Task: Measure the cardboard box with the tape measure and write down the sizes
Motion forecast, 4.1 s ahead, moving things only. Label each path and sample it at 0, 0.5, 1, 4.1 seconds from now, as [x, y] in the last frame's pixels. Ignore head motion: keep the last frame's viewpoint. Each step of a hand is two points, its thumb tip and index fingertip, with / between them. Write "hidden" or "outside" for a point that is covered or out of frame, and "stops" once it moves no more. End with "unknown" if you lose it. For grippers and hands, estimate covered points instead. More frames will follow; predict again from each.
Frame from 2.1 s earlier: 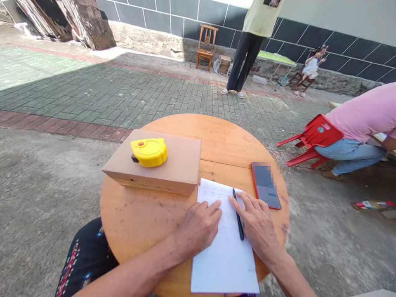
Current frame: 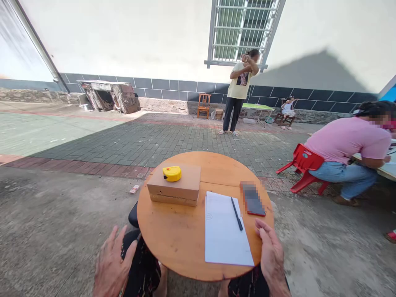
yellow tape measure: [172, 173] [172, 173] [180, 168] [222, 273]
left hand: [136, 243]/[131, 228] [139, 251]/[139, 234] unknown
right hand: [261, 228]/[258, 223] [185, 184]/[188, 172] [172, 170]/[180, 163] [217, 274]/[221, 248]

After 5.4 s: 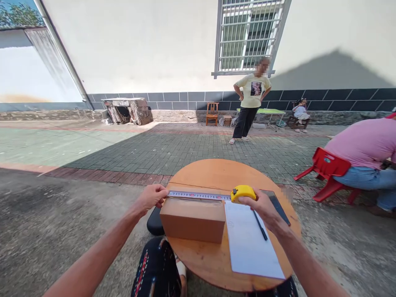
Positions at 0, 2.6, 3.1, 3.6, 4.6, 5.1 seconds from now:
yellow tape measure: [243, 194] [198, 286] outside [188, 292] [216, 293] [217, 273]
brown cardboard box: [193, 216] [193, 216] [193, 216] [193, 216] [189, 215] [196, 190]
left hand: [173, 191]/[167, 195] [201, 189]/[198, 191] [201, 188]/[198, 190] [200, 189]/[198, 189] [196, 209]/[197, 192] [202, 176]/[202, 176]

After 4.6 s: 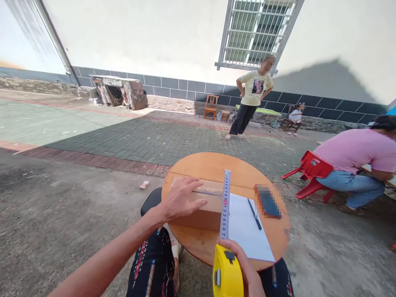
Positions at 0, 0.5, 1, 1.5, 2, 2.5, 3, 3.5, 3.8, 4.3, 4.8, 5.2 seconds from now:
yellow tape measure: [227, 273] [227, 256] [227, 241] [197, 219] [193, 224] [196, 215] [199, 215] [194, 231] [194, 233] [216, 258] [218, 256] [202, 190]
brown cardboard box: [197, 204] [201, 181] [198, 189] stops
left hand: [205, 199]/[205, 183] [207, 168]/[206, 168] [200, 167]/[200, 172] [188, 171]/[191, 173] [200, 182]/[191, 176] [198, 182]/[191, 175] [200, 182]/[192, 175] [200, 183]/[191, 175] [200, 182]/[192, 175] [190, 170]/[189, 163] [189, 215]/[192, 208] [175, 232]/[175, 212]

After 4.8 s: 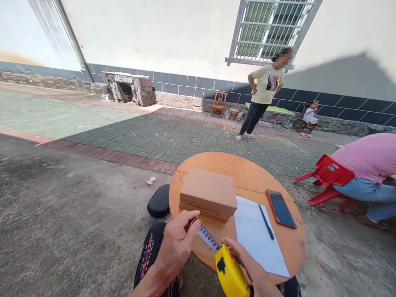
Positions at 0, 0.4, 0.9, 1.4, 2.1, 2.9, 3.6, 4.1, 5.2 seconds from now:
yellow tape measure: [231, 272] [213, 195] [208, 174] stops
black pen: [266, 222] [266, 222] [266, 222] [266, 222] [277, 219] [313, 238] [294, 230] [282, 215] [275, 214]
left hand: [199, 222]/[201, 215] [182, 238]/[183, 217] [180, 214]/[176, 198] [183, 191]/[171, 179] [251, 262]/[253, 246] [239, 258]/[246, 248] [253, 252]/[258, 245] [253, 232]/[257, 233] [254, 229]/[256, 229]
right hand: [228, 292]/[223, 242] [215, 209]/[206, 183] [232, 192]/[234, 184] [238, 193]/[234, 189] [279, 226]/[273, 217] [311, 236]/[296, 231] [280, 221]/[276, 224] [268, 209]/[265, 213] [262, 210]/[260, 215]

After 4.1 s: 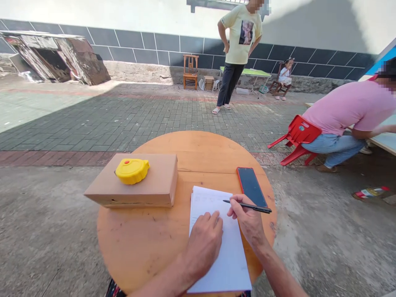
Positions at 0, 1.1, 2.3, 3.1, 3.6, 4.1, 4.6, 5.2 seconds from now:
black pen: [247, 206] [241, 204] [239, 205] stops
right hand: [232, 199]/[230, 202] [227, 199]/[225, 204] [226, 199]/[222, 203] stops

